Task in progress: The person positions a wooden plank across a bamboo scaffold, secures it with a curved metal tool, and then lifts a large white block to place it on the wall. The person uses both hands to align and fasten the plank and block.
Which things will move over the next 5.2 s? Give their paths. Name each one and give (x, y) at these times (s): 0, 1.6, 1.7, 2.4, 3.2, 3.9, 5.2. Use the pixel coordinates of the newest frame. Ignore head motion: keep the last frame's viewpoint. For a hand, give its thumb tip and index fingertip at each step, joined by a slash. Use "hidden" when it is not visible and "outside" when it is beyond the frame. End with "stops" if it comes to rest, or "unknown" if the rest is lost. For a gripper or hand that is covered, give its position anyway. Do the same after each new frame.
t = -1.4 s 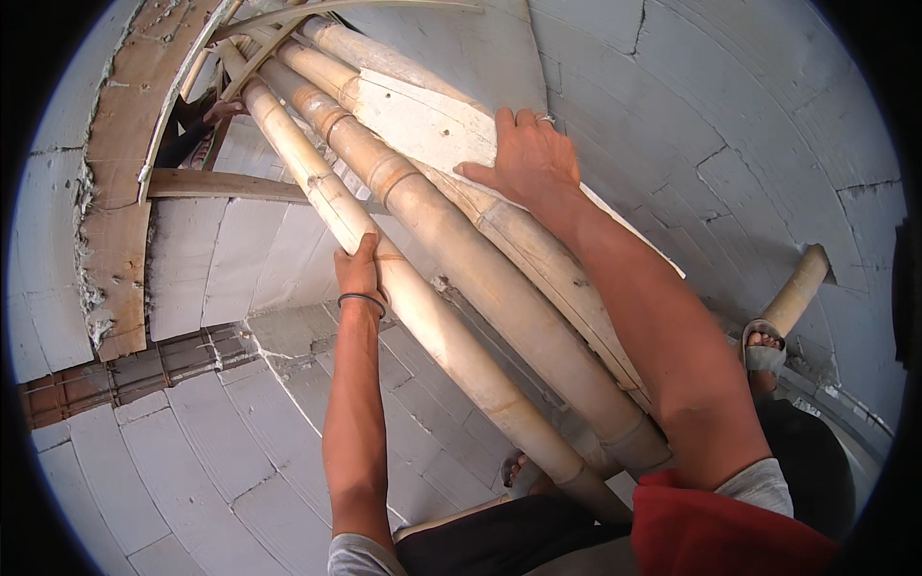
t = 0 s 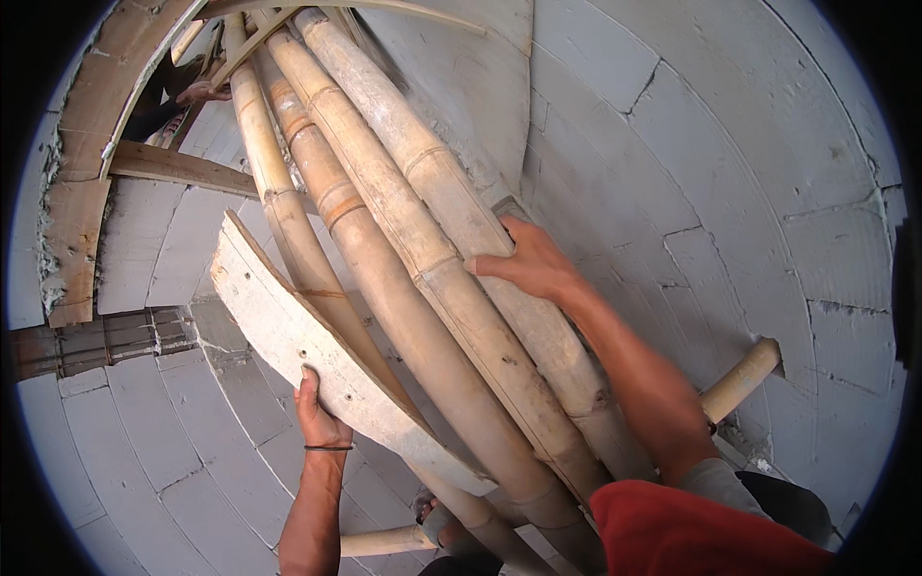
tapered pale wooden plank: (324, 360) (356, 363) (355, 362) (407, 231) (395, 248) (392, 238) (438, 350)
smooth yellow bamboo pole: (310, 266) (310, 266) (310, 266) (310, 266) (310, 295) (263, 317) (404, 405)
dusty whitish bamboo pole: (454, 209) (438, 209) (440, 209) (529, 248) stops
left hand: (306, 367)/(314, 346) (334, 368)/(338, 350) (335, 369)/(339, 350) (357, 266)/(371, 274) (292, 197)/(294, 209) (234, 199)/(252, 211) (461, 456)/(438, 447)
right hand: (475, 267)/(488, 236) (465, 271)/(489, 250) (464, 271)/(488, 250) (414, 273)/(434, 243) (394, 244)/(428, 250) (395, 254)/(421, 253) (414, 200)/(414, 194)

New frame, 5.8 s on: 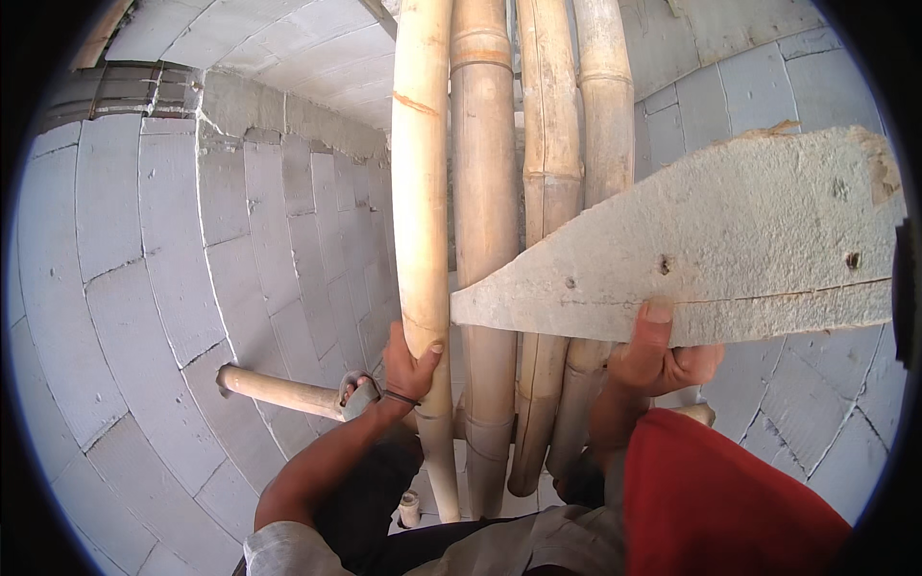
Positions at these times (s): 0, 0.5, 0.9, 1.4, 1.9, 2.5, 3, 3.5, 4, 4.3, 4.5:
tapered pale wooden plank: (699, 252) (780, 243) (689, 309) (564, 359) (513, 365) (521, 362) (514, 353) (516, 353) (521, 357) (524, 351) (522, 346)
smooth yellow bamboo pole: (421, 187) (429, 161) (440, 156) (425, 220) (429, 194) stops
dusty whitish bamboo pole: (608, 137) (608, 137) (608, 137) (608, 137) (608, 137) (608, 137) (608, 137) (608, 137) (624, 186) (625, 169) (619, 155)
left hand: (437, 344)/(418, 324) (454, 327)/(433, 317) (457, 326)/(445, 307) (435, 299)/(427, 322) (401, 346)/(391, 322) (410, 349)/(404, 327) (404, 340)/(402, 320) (439, 341)/(412, 323) (453, 345)/(428, 326) (442, 341)/(416, 319) (434, 341)/(408, 318)
right hand: (662, 301)/(664, 266) (851, 264)/(833, 218) (760, 302)/(738, 283) (631, 370)/(617, 376) (577, 362)/(650, 344) (551, 376)/(640, 333) (550, 363)/(625, 318) (614, 354)/(656, 343) (616, 400)/(599, 409) (587, 397)/(585, 400) (581, 398)/(581, 394)

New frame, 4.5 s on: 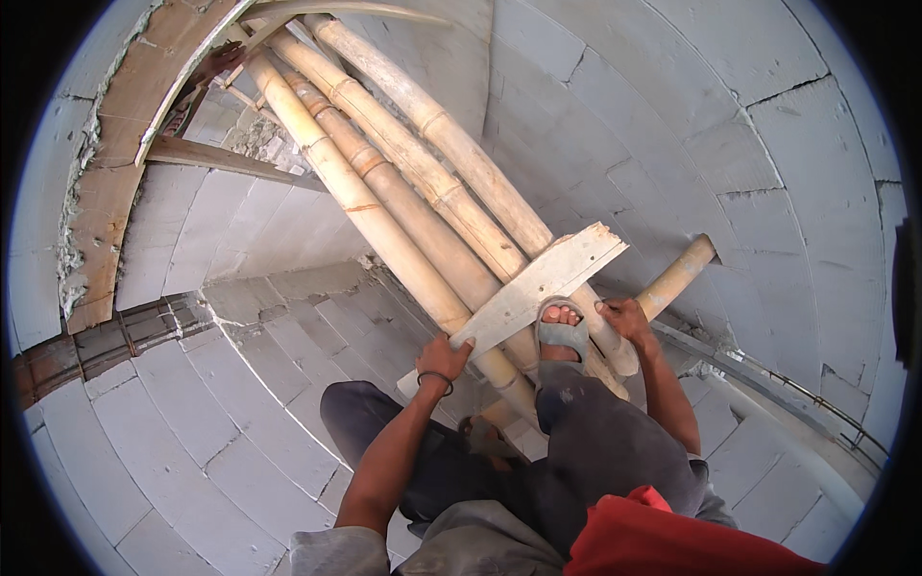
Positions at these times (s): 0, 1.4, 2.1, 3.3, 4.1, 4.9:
tapered pale wooden plank: (521, 300) (527, 290) (527, 288) (539, 273) (539, 273) (535, 280)
dusty whitish bamboo pole: (465, 156) (474, 167) (475, 164) (450, 132) stops
left hand: (473, 342)/(449, 344) (470, 330)/(444, 324) (476, 326)/(430, 285) (487, 290)/(505, 276) (384, 317)/(389, 325) (415, 311)/(410, 326)
right hand: (598, 306)/(601, 306) (587, 295)/(591, 285) (591, 298)/(595, 286) (498, 262)/(483, 265) (532, 328)/(499, 314) (580, 268)/(594, 237)

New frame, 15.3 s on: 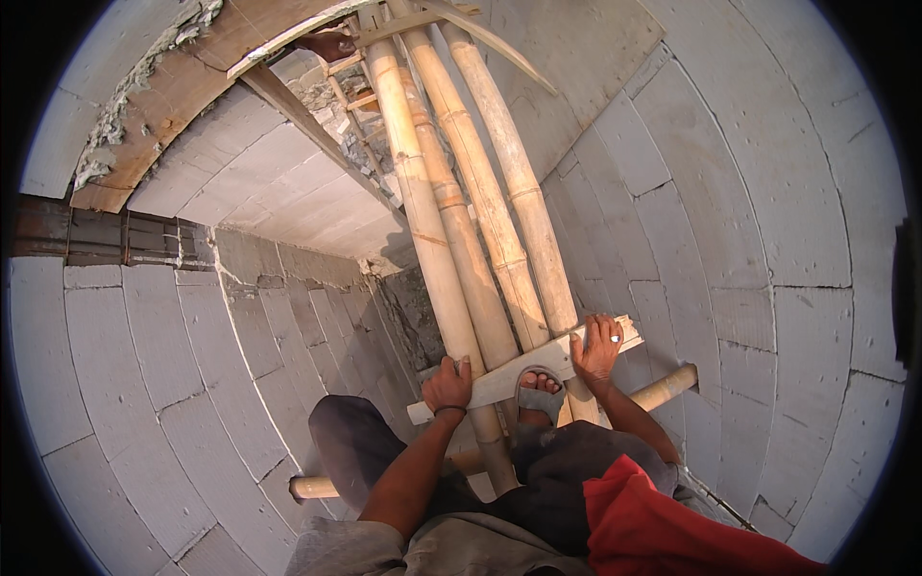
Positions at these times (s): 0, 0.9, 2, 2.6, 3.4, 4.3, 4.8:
tapered pale wooden plank: (527, 366) (527, 366) (521, 368) (561, 360) (536, 362) stops
left hand: (467, 360)/(453, 370) (467, 361)/(453, 370) (462, 361)/(449, 373) (445, 342)/(429, 354) (402, 304)/(406, 317) (403, 163)/(390, 193) (405, 172)/(392, 196)

